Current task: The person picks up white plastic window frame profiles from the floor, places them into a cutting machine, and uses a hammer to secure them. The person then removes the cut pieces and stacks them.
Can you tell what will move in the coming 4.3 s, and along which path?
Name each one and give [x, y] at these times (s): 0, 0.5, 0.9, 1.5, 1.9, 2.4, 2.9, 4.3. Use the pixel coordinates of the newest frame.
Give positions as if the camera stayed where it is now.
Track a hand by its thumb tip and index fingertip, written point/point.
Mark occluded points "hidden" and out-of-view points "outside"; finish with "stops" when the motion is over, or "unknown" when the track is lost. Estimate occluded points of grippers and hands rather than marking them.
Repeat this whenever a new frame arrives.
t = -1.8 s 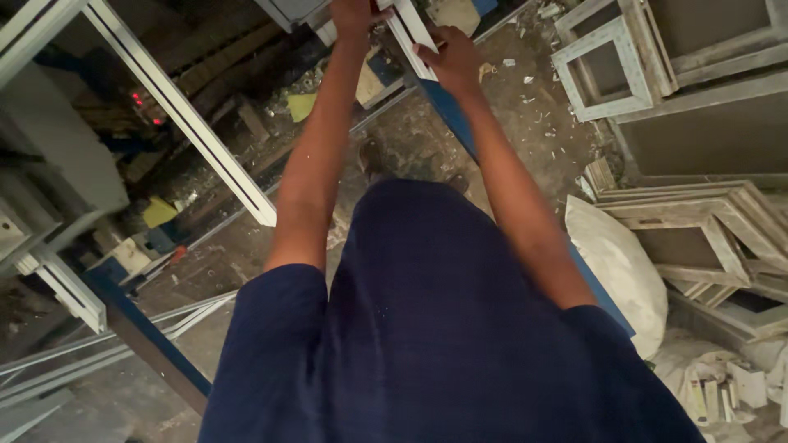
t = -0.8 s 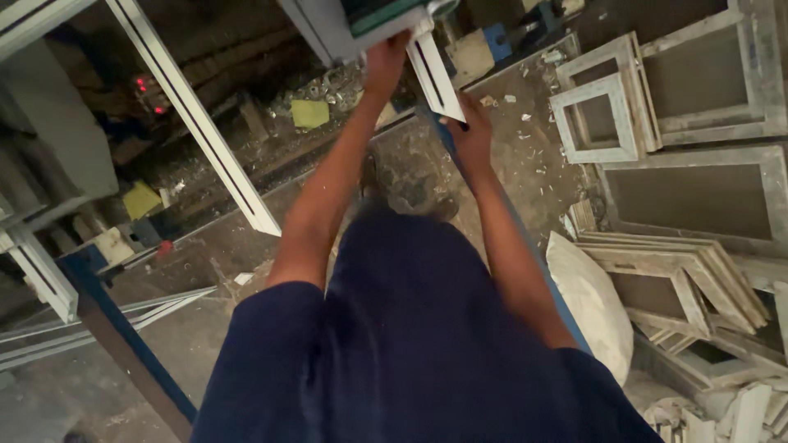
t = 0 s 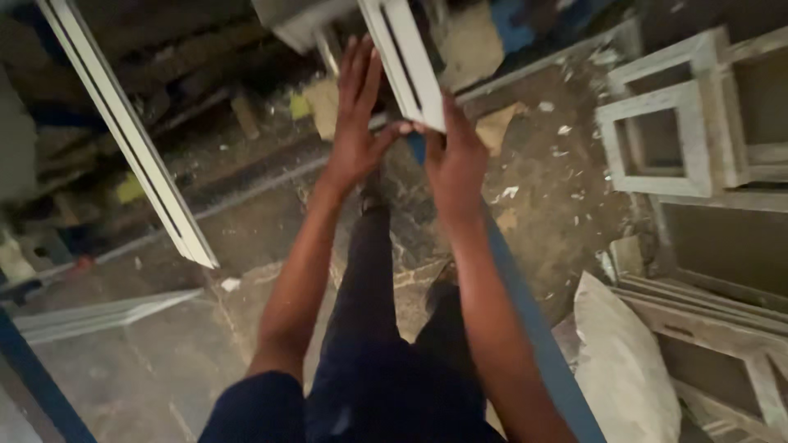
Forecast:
white mitred window frame profile: [405, 64] [425, 116] [417, 84] [418, 66] [406, 63] [416, 63] [412, 67] [406, 77]
left hand: [412, 117]/[376, 50] [410, 116]/[393, 89] [420, 115]/[391, 66] outside outside [409, 31]/outside outside [327, 252]/[316, 234]
right hand: [432, 122]/[442, 88] [445, 128]/[457, 99] [455, 134]/[456, 108] [440, 108]/[447, 71] [438, 110]/[439, 78] [436, 107]/[440, 78] [430, 105]/[440, 76] [424, 98]/[435, 76]

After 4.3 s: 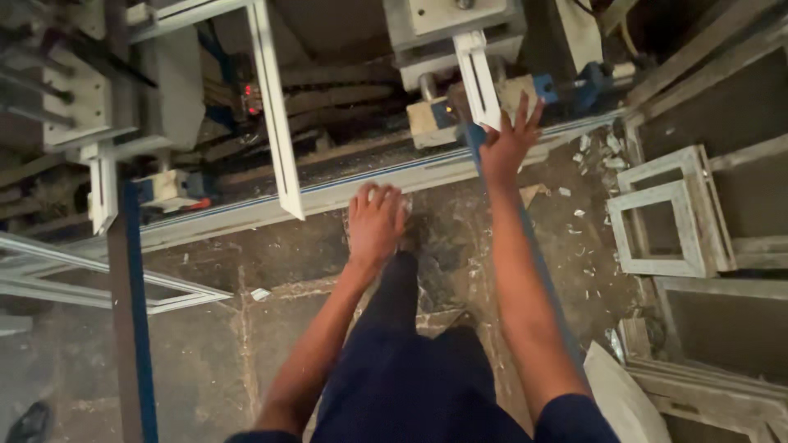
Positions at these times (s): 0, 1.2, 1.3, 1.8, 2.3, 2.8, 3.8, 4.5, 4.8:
left hand: [402, 208]/[397, 193] [313, 258]/[312, 259] [304, 254]/[304, 253] [303, 315]/[303, 314] [309, 343]/[312, 344] [303, 398]/[304, 403] outside outside outside
right hand: [487, 124]/[498, 109] [465, 8]/outside [471, 8]/outside [518, 2]/outside [430, 48]/[474, 15] [335, 355]/[334, 345] [284, 412]/[295, 401] [270, 411]/[279, 402] [297, 409]/[301, 401]

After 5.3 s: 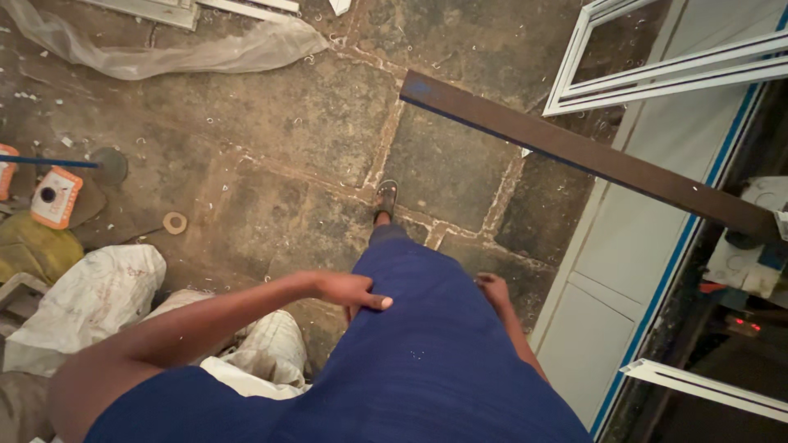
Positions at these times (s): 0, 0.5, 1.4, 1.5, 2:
left hand: [387, 303]/[361, 322] [382, 292]/[355, 303] [379, 285]/[353, 294] [380, 286]/[355, 294] [482, 217]/[489, 204]
right hand: [469, 273]/[468, 265] [457, 262]/[457, 249] [456, 265]/[456, 253] [456, 264]/[456, 253] [516, 238]/[522, 218]

